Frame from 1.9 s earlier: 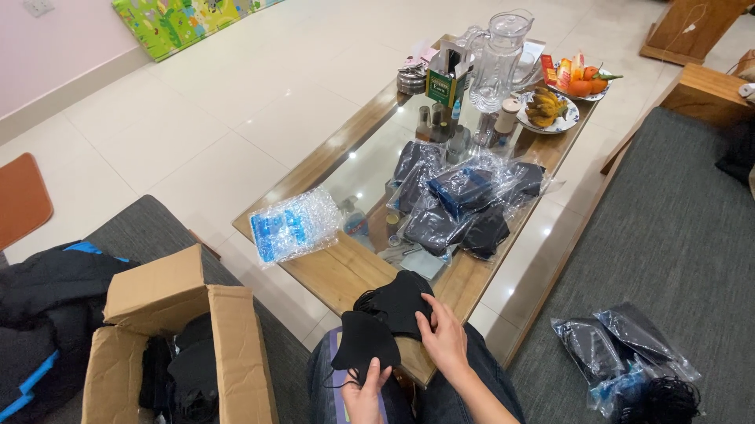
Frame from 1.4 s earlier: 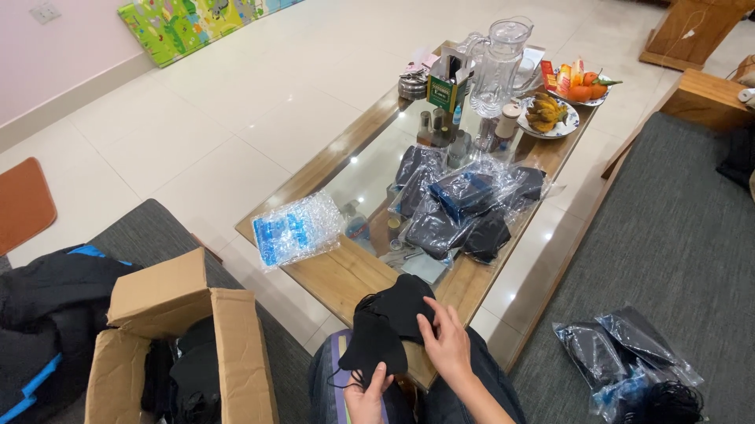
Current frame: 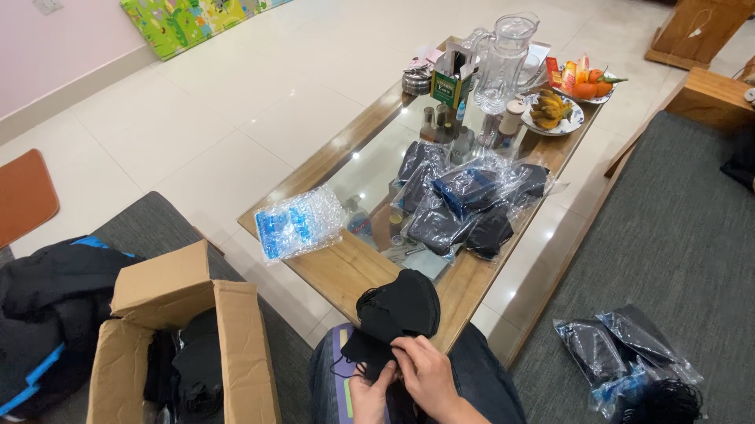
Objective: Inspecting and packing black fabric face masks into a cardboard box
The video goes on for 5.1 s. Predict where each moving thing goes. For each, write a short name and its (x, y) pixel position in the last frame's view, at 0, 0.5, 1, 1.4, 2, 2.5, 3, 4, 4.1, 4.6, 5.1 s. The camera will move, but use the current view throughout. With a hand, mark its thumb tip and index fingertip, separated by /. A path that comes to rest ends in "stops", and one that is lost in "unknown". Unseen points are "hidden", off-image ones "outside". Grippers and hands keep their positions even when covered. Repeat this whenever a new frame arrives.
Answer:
small bunch of black face masks: (367, 352) (349, 348) (354, 347) (362, 345) (376, 343) (380, 341) (379, 348) hidden hidden hidden hidden
black face mask: (380, 333) (404, 302) (403, 301) (407, 299) (407, 299) (407, 299) (407, 299) hidden hidden hidden hidden
left hand: (394, 360)/(390, 360) (364, 361)/(352, 362) (370, 360)/(357, 353) (376, 359)/(367, 353) (390, 361)/(378, 354) (392, 361)/(381, 355) (392, 359)/(383, 353) (401, 311)/(386, 280) (405, 309)/(389, 274) (398, 325)/(396, 279) (405, 331)/(407, 293)
right hand: (397, 350)/(392, 345) (417, 315)/(420, 313) (423, 313)/(428, 299) (423, 313)/(423, 298) (422, 313)/(423, 297) (420, 319)/(417, 306) (401, 348)/(398, 340) (420, 309)/(444, 282) (418, 310)/(443, 283) (419, 322)/(422, 296) (418, 330)/(420, 291)

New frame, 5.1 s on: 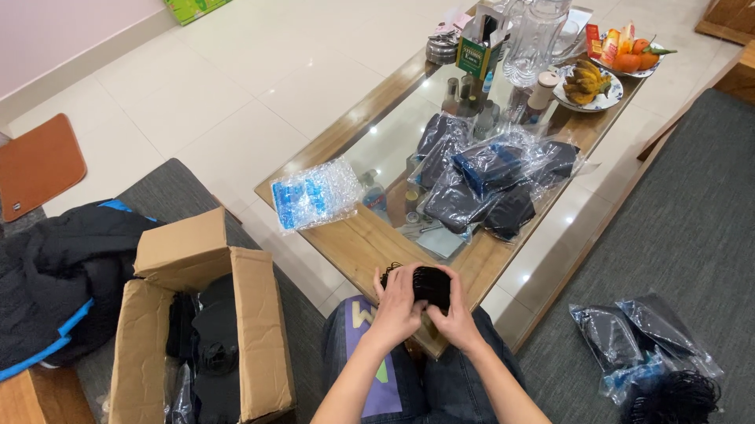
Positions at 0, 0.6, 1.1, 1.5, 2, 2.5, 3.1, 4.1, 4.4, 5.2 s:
stack of black face masks: (426, 286) (430, 288) (431, 290) (432, 286) (421, 301) (432, 294) (433, 293) (439, 284) (444, 280) (438, 298)
clear plastic bag with blue print: hidden hidden hidden hidden hidden hidden (340, 235) (377, 273) (377, 273) (401, 257)
left hand: (418, 307)/(422, 270) (412, 307)/(428, 272) (409, 308)/(429, 272) (428, 300)/(402, 258) (416, 291)/(405, 270) (389, 264)/(395, 246) (389, 267)/(361, 244) (402, 286)/(399, 292) (399, 286)/(399, 289) (412, 297)/(410, 292)
right hand: (432, 307)/(436, 268) (437, 308)/(439, 270) (438, 306)/(437, 280) (441, 297)/(446, 274) (426, 307)/(426, 286) (438, 297)/(435, 291) (441, 298)/(437, 287) (442, 288)/(449, 277) (446, 283)/(452, 270) (434, 303)/(436, 280)

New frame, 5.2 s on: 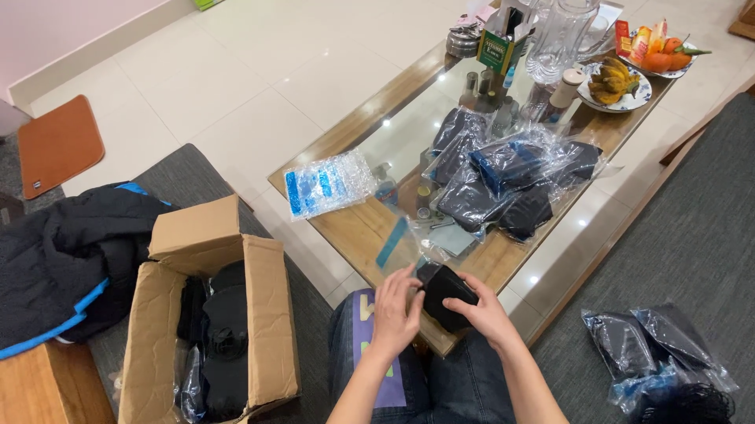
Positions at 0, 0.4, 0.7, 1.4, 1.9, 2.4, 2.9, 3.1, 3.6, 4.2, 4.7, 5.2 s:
stack of black face masks: (448, 296) (454, 289) (441, 298) (429, 288) (425, 306) (424, 297) (438, 286) (434, 274) (431, 176) stops
clear plastic bag with blue print: (413, 253) (434, 269) (416, 281) (421, 282) (422, 305) (424, 297) (439, 285) (434, 274) (431, 176) stops
left hand: (422, 294)/(420, 288) (442, 322)/(447, 316) (419, 304)/(395, 292) (426, 309)/(416, 295) (399, 311)/(391, 278) (408, 305)/(411, 289) (423, 296)/(416, 267) (405, 294)/(388, 269) (381, 304)/(379, 296) (383, 305)/(380, 298) (377, 337)/(375, 310) (210, 306)/(196, 301)
right hand: (444, 301)/(447, 278) (450, 289)/(451, 279) (447, 298)/(446, 278) (450, 297)/(451, 276) (449, 305)/(447, 280) (424, 312)/(451, 266) (436, 303)/(466, 256) (443, 281)/(452, 255) (441, 174)/(458, 169) (406, 221)/(402, 191) (401, 296)/(393, 288) (406, 314)/(400, 310)

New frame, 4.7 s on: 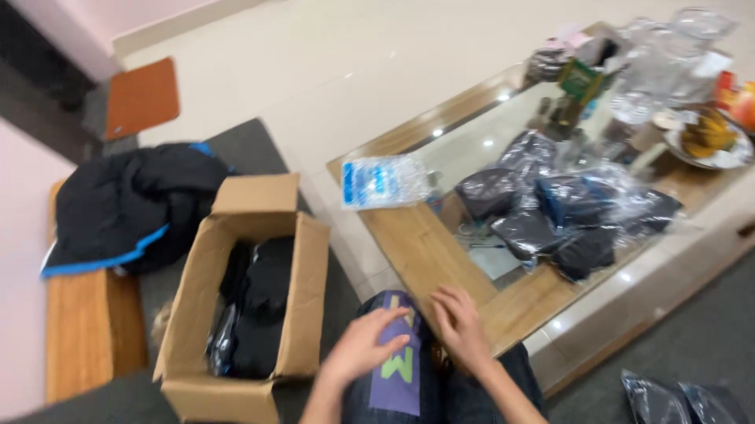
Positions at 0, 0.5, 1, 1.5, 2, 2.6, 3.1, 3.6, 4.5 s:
stack of black face masks: (270, 284) (270, 284) (273, 280) (230, 254) (459, 304) (479, 317) (487, 294) (438, 306) (435, 310)
left hand: (407, 340)/(409, 313) (255, 272)/(243, 264) (275, 273)/(249, 262) (226, 243)/(187, 236) (453, 313)/(460, 288) (463, 329)/(486, 293) (453, 323)/(444, 306) (451, 320)/(447, 313) (446, 327)/(443, 320)
right hand: (436, 306)/(430, 296) (437, 325)/(431, 319) (435, 327)/(429, 323) (435, 328)/(428, 324) (463, 328)/(486, 288) (484, 330)/(486, 307) (494, 310)/(505, 303) (469, 327)/(488, 295) (474, 328)/(471, 324)

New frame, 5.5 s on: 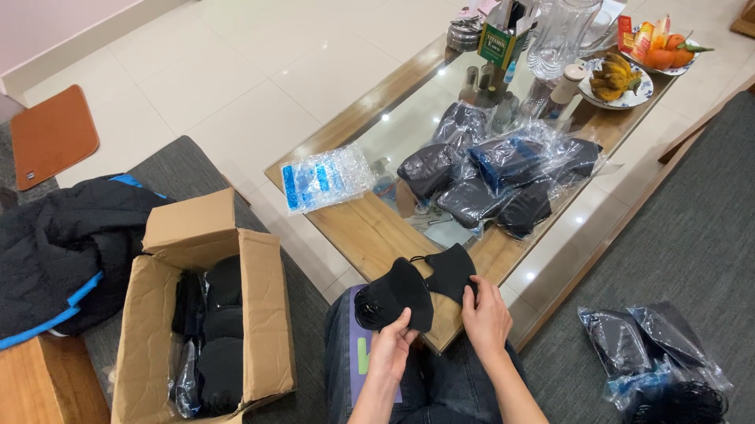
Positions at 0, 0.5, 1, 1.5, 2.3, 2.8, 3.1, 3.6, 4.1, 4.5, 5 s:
stack of black face masks: (394, 298) (404, 298) (398, 298) (394, 301) (377, 298) (394, 298) (398, 298) (401, 297) (402, 299) (400, 300) (391, 297)
black face mask: hidden hidden hidden (414, 283) (449, 273) (452, 272) stops
left hand: (409, 312)/(399, 302) (421, 315)/(413, 299) (417, 315)/(405, 299) (416, 315)/(406, 303) (393, 310)/(377, 298) (409, 315)/(393, 302) (414, 314)/(400, 300) (416, 315)/(403, 300) (419, 314)/(408, 299) (417, 314)/(406, 301) (412, 312)/(403, 301)
right hand: (468, 289)/(471, 280) (432, 305)/(437, 276) (430, 307)/(434, 277) (425, 311)/(423, 303) (466, 277)/(468, 280) (468, 280)/(476, 270) (469, 278)/(471, 272) (453, 289)/(447, 282) (440, 297)/(433, 283) (435, 300)/(432, 284) (426, 309)/(425, 299)

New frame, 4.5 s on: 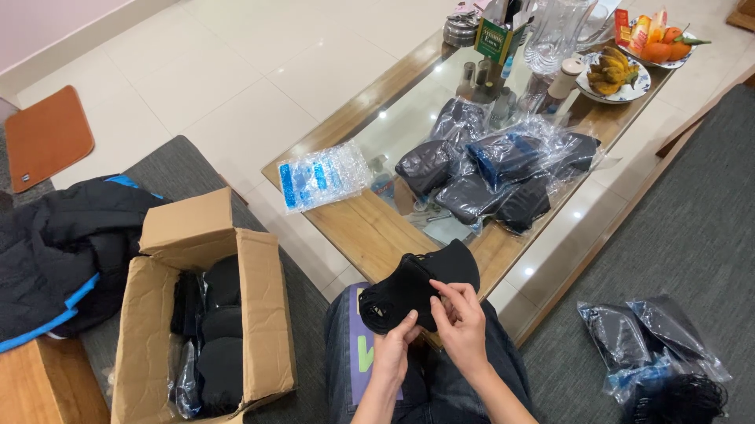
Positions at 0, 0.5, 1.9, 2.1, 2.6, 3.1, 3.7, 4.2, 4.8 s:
stack of black face masks: (399, 298) (390, 296) (391, 297) (395, 296) (402, 296) (395, 299) (392, 302) (394, 301) (381, 298)
black face mask: hidden (413, 277) (451, 267) (455, 266) (455, 266) (455, 266) (455, 266) (455, 266) hidden
black face mask: hidden hidden hidden hidden hidden hidden (411, 284) (422, 279) (447, 269)
left hand: (416, 312)/(405, 299) (411, 310)/(401, 299) (406, 314)/(388, 299) (410, 314)/(392, 298) (419, 316)/(407, 295) (412, 312)/(401, 300) (413, 312)/(406, 304) (417, 315)/(409, 306) (399, 309)/(382, 296)
right hand: (434, 298)/(430, 282) (425, 307)/(423, 297) (464, 280)/(469, 269) (465, 281)/(468, 270) (429, 301)/(435, 273) (432, 307)/(434, 287) (429, 311)/(430, 293) (436, 303)/(435, 297) (464, 276)/(466, 283)

